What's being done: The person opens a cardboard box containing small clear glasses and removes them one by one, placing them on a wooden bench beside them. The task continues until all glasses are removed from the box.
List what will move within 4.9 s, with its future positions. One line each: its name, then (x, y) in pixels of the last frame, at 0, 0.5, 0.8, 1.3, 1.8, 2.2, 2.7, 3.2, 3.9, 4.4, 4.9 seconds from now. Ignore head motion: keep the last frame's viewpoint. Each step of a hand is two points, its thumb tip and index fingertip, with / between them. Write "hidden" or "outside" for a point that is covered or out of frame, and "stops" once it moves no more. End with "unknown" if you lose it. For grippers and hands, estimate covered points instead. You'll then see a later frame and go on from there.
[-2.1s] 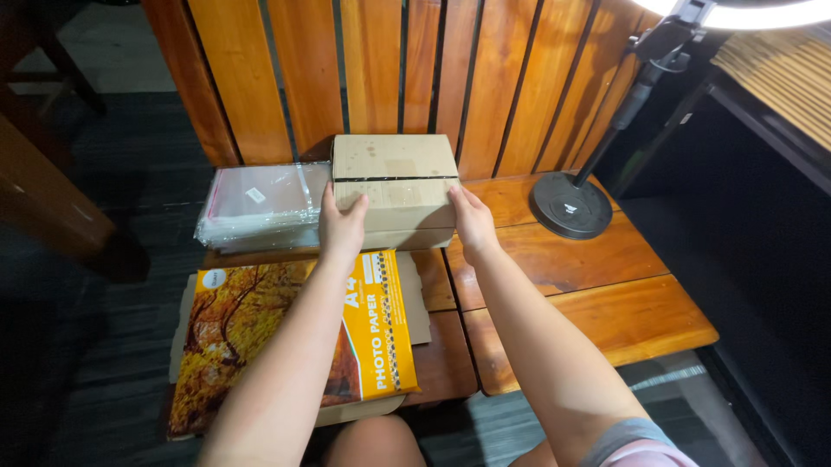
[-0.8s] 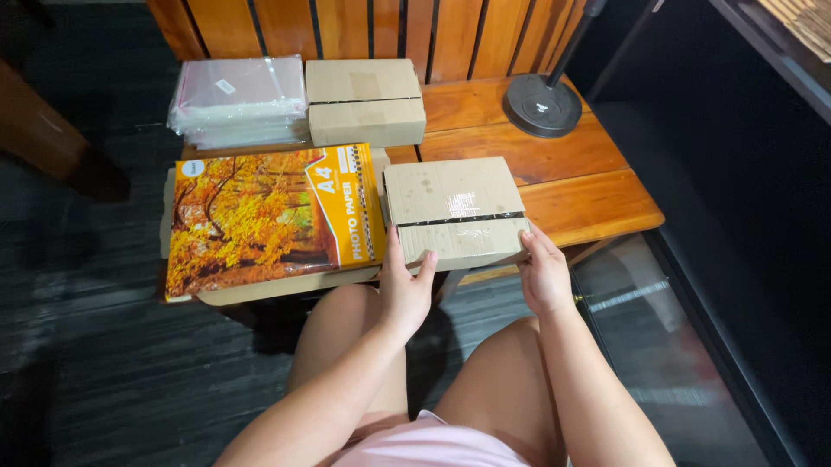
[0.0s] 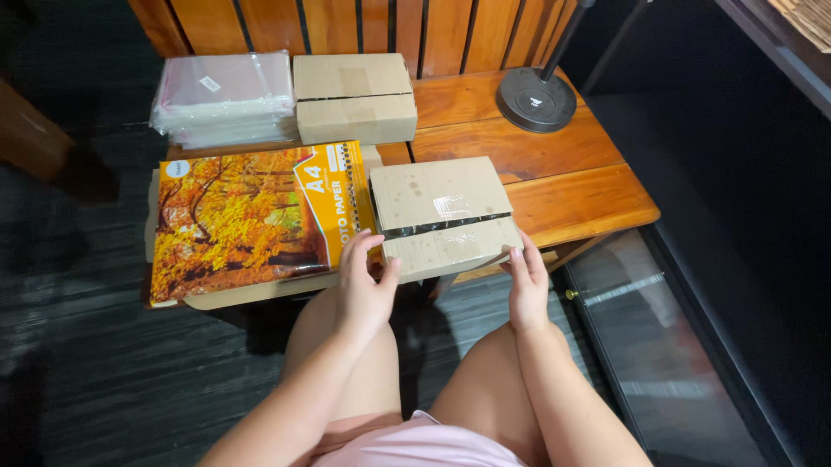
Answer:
left hand: (396, 261)/(379, 237) (394, 190)/(395, 170) (398, 146)/(386, 148) (413, 138)/(397, 160) (402, 259)/(375, 222) (404, 280)/(380, 226) (406, 281)/(375, 235) (402, 264)/(382, 237) (386, 254)/(386, 237) (374, 327)/(395, 334) (429, 339)/(436, 335)
right hand: (515, 249)/(518, 230) (506, 251)/(514, 232) (506, 250)/(513, 232) (505, 251)/(513, 232) (486, 262)/(518, 231) (479, 265)/(520, 231) (488, 258)/(521, 226) (504, 224)/(510, 213) (516, 215)/(514, 209) (557, 286)/(529, 269) (514, 308)/(509, 300)

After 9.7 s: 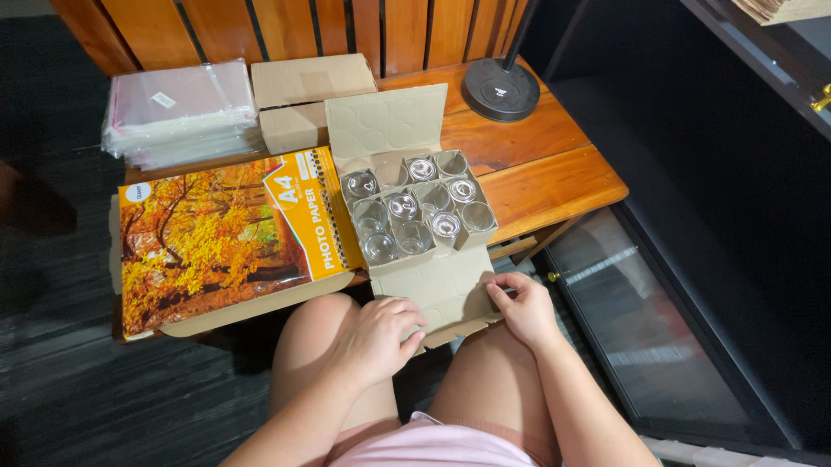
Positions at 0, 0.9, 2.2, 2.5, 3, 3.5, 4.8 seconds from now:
small clear shot glass: (475, 218) (475, 218) (476, 218) (475, 218) (489, 194) (544, 161) (564, 105)
left hand: (421, 333)/(422, 328) (433, 295)/(434, 292) (470, 238)/(458, 215) (473, 235)/(459, 213) (493, 214)/(480, 176) (545, 173)/(539, 142) (565, 136)/(558, 114)
right hand: (490, 286)/(487, 286) (519, 254)/(518, 248) (487, 238)/(483, 205) (483, 235)/(484, 206) (499, 208)/(503, 174) (529, 188)/(560, 138) (551, 116)/(576, 102)

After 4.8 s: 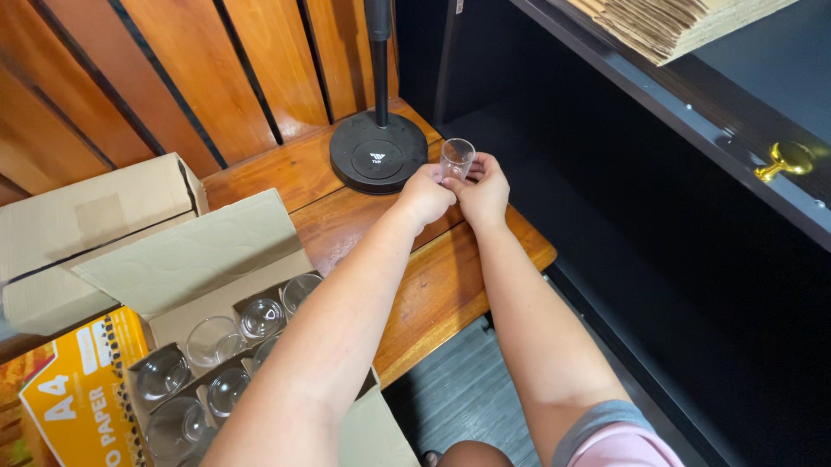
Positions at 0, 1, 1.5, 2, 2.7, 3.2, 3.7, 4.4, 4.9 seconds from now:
left hand: (465, 201)/(454, 170) (276, 416)/(278, 390) (280, 460)/(274, 417) (280, 442)/(270, 401) (276, 445)/(269, 402) (271, 451)/(265, 406) (274, 450)/(267, 406) (280, 442)/(273, 400) (259, 433)/(266, 403)
right hand: (442, 181)/(469, 157) (373, 357)/(386, 337) (293, 460)/(295, 409) (291, 455)/(295, 406) (292, 452)/(294, 398) (291, 451)/(293, 398) (292, 451)/(294, 396) (298, 448)/(303, 390) outside/(298, 405)

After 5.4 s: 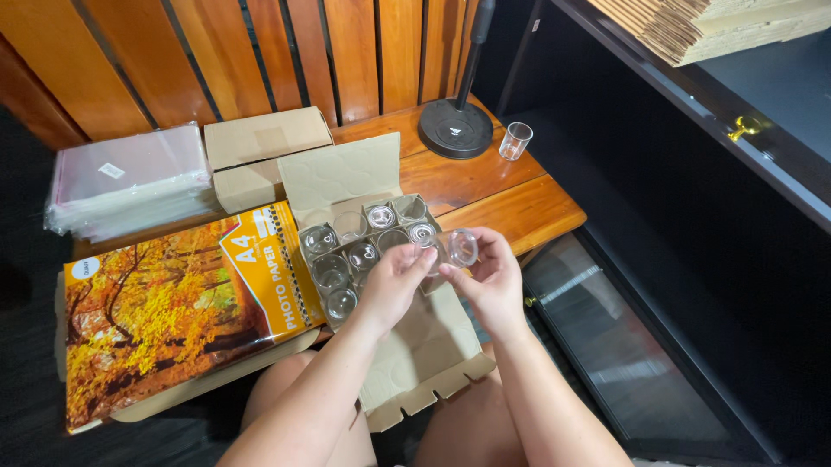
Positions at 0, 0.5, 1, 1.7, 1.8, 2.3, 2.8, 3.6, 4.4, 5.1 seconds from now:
small clear shot glass: (454, 249) (474, 232) (486, 194) (495, 151) stops
left hand: (438, 251)/(424, 246) (473, 223)/(475, 244) (497, 207)/(469, 186) (495, 174)/(490, 154) (493, 170)/(486, 149) (494, 170)/(484, 148) (493, 169)/(482, 146) (398, 225)/(396, 206) (366, 305)/(363, 273) (362, 303)/(359, 274)
right hand: (435, 269)/(464, 232) (463, 251)/(498, 219) (475, 215)/(502, 190) (477, 163)/(509, 151) (476, 160)/(508, 148) (485, 157)/(507, 143) (484, 155)/(508, 142) (478, 207)/(489, 195) (385, 304)/(386, 268) (379, 306)/(383, 266)

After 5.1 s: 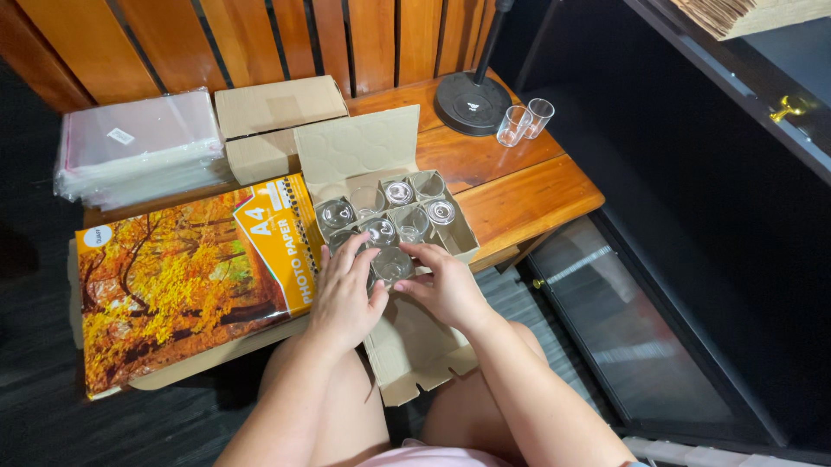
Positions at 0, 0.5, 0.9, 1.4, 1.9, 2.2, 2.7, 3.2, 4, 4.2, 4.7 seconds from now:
small clear shot glass: (391, 266) (392, 265) (391, 266) (391, 265) (390, 265) (391, 266) (391, 263) (397, 255) (453, 223) (473, 207) (490, 164)
left hand: (380, 283)/(377, 253) (380, 282)/(377, 253) (382, 284)/(376, 254) (383, 282)/(377, 253) (387, 280)/(376, 253) (380, 285)/(374, 253) (382, 284)/(376, 255) (397, 271)/(381, 237) (459, 247)/(434, 204) (477, 231)/(457, 189) (489, 177)/(483, 152)
right hand: (397, 287)/(402, 245) (396, 287)/(402, 246) (394, 288)/(403, 248) (395, 288)/(402, 247) (397, 288)/(404, 248) (398, 288)/(405, 247) (403, 279)/(406, 247) (396, 286)/(406, 226) (438, 247)/(466, 190) (460, 229)/(497, 175) (479, 177)/(508, 145)

